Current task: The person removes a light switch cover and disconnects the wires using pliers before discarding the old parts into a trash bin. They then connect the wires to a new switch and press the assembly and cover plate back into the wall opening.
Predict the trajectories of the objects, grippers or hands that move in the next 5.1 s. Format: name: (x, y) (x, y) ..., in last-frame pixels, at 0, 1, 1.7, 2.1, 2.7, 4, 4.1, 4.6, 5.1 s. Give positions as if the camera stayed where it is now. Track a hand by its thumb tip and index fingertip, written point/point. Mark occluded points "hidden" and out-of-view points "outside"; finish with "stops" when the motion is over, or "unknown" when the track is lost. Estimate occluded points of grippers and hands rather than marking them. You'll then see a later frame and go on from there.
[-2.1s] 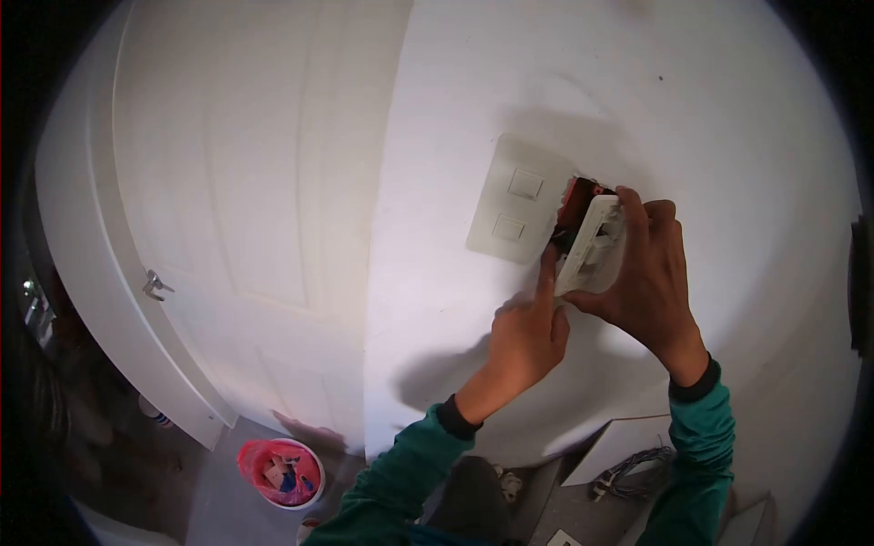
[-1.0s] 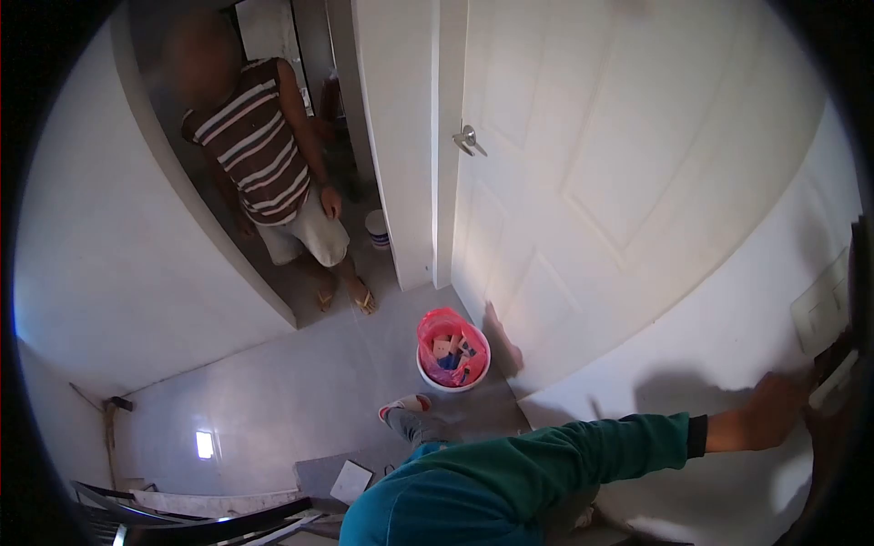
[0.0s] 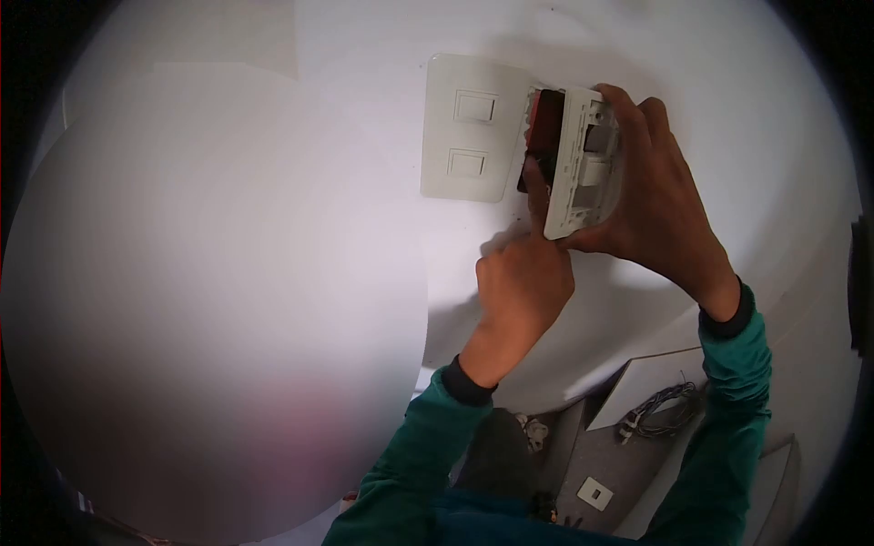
white switch assembly with mounting frame: (583, 164) (574, 171) stops
small silver screw: hidden hidden hidden (472, 235) (511, 120) (506, 113) stops
small silver screw: hidden hidden hidden hidden (634, 136) (634, 147) (635, 148) (635, 152) (636, 156)
left hand: (545, 251)/(536, 248) (538, 259)/(530, 238) (561, 258)/(547, 255) (541, 281)/(560, 186) (536, 235)/(571, 112) (538, 232)/(562, 103) (540, 237)/(552, 105) (536, 228)/(564, 102) (529, 233)/(575, 105)
right hand: (575, 221)/(600, 94) (564, 225)/(595, 108) (549, 195)/(589, 99) (537, 212)/(591, 108) (571, 228)/(601, 116) (563, 227)/(611, 119) (563, 229)/(613, 121) (559, 227)/(604, 114) (572, 233)/(614, 117)

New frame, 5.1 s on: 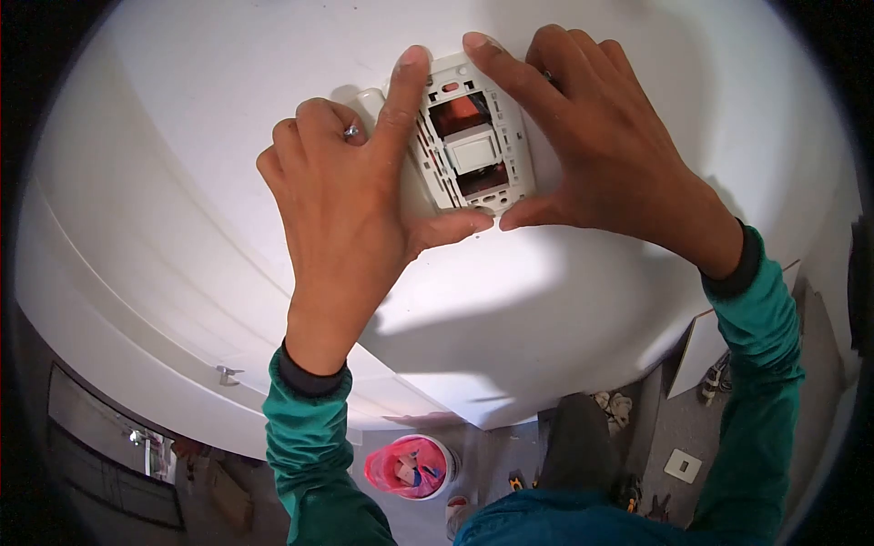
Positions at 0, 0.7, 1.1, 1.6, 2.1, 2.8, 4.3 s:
white switch assembly with mounting frame: (470, 145) (471, 146) (472, 148) (475, 150) (478, 154) (535, 177) (561, 177)
left hand: (470, 230)/(422, 64) (473, 233)/(417, 66) (474, 238)/(420, 68) (476, 236)/(423, 68) (455, 224)/(389, 113) (456, 314)/(449, 308) (451, 357)/(446, 342)
right hand: (529, 208)/(465, 47) (527, 215)/(462, 47) (523, 218)/(468, 49) (530, 214)/(475, 53) (520, 209)/(497, 68) (548, 208)/(540, 84) (474, 195)/(606, 43)

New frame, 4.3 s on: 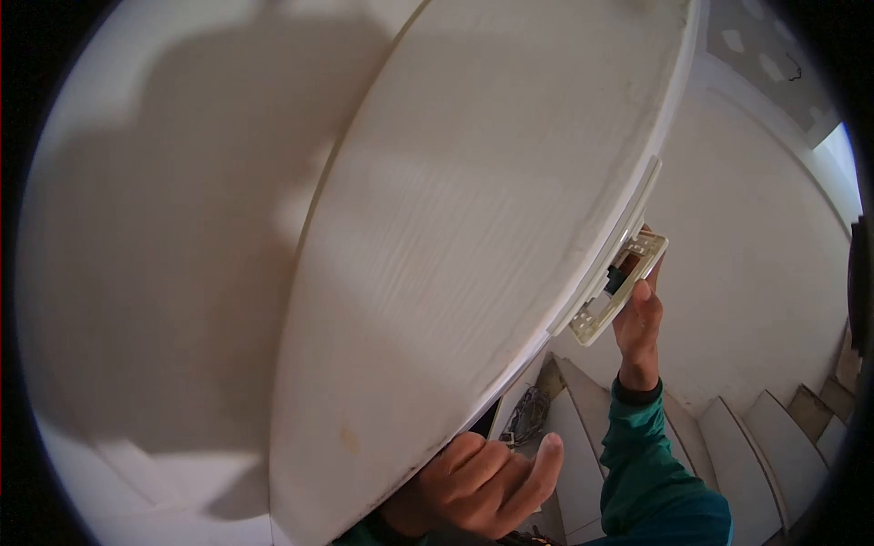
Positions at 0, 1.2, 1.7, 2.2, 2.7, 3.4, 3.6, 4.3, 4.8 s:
white switch assembly with mounting frame: (619, 285) (629, 288) (650, 311) (643, 312) (651, 304) (639, 303) (638, 304) (635, 296) (632, 289)
black electrical wires: hidden (596, 297) (596, 297) (596, 331) (600, 328) (610, 319) (599, 307) (580, 286) (565, 272)
left hand: (539, 458)/(559, 436) (506, 448)/(535, 433) (495, 422)/(515, 407) (621, 302)/(633, 290) (626, 297)/(634, 290) (631, 311)/(644, 301) (620, 326)/(634, 315) (573, 294)/(565, 280) (582, 297)/(587, 291)
right hand: (650, 288)/(637, 220) (649, 285)/(646, 228) (628, 338)/(673, 273) (623, 341)/(659, 262) (653, 340)/(645, 246) (651, 342)/(624, 256) (652, 341)/(619, 257) (599, 317)/(601, 247) (628, 313)/(635, 264)

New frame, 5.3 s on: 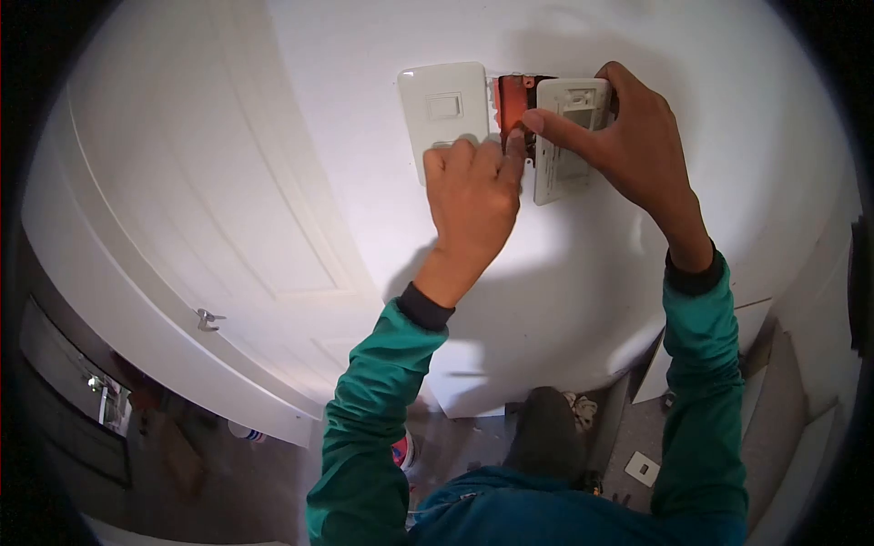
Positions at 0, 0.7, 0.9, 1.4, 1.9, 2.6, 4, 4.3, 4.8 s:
white switch assembly with mounting frame: (571, 139) (552, 127) (555, 127) (544, 127) (548, 130) (528, 129) (512, 120) (512, 117) (511, 112)
black electrical wires: (529, 142) (511, 141) (516, 133) (506, 140) (505, 135) hidden hidden hidden hidden
left hand: (506, 160)/(511, 135) (513, 229)/(502, 161) (504, 217)/(498, 142) (506, 224)/(503, 160) (516, 228)/(497, 158) (512, 183)/(486, 143) (481, 137)/(495, 63) (515, 129)/(476, 50) (511, 178)/(542, 111)
right hand: (530, 130)/(596, 107) (511, 110)/(576, 88) (515, 110)/(583, 93) (512, 107)/(568, 75) (515, 111)/(577, 84) (504, 115)/(570, 97) (527, 194)/(551, 153) (534, 181)/(551, 149) (531, 178)/(542, 145)

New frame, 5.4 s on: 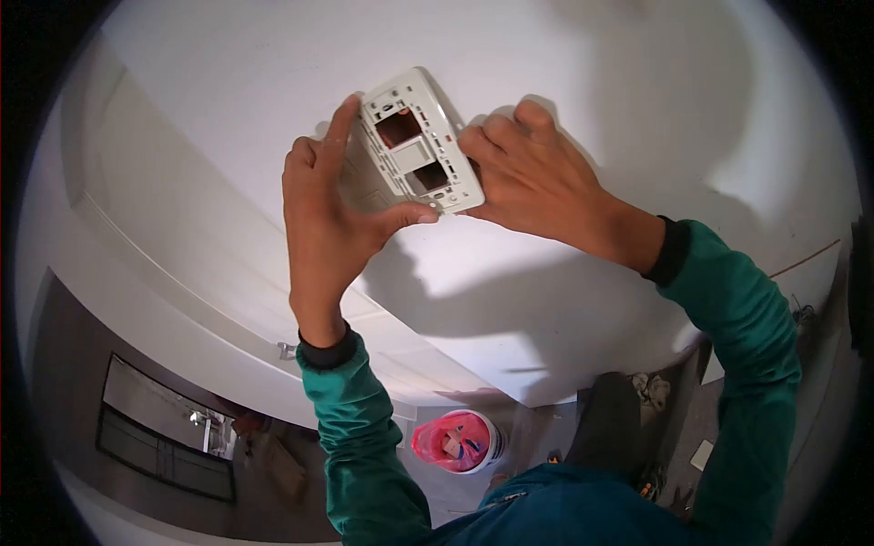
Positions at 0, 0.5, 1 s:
white switch assembly with mounting frame: (418, 146) (429, 148) (436, 154)
left hand: (430, 220)/(350, 104) (452, 210)/(375, 107) (460, 209)/(382, 134)
right hand: (459, 204)/(465, 150) (508, 192)/(488, 109) (486, 208)/(376, 107)

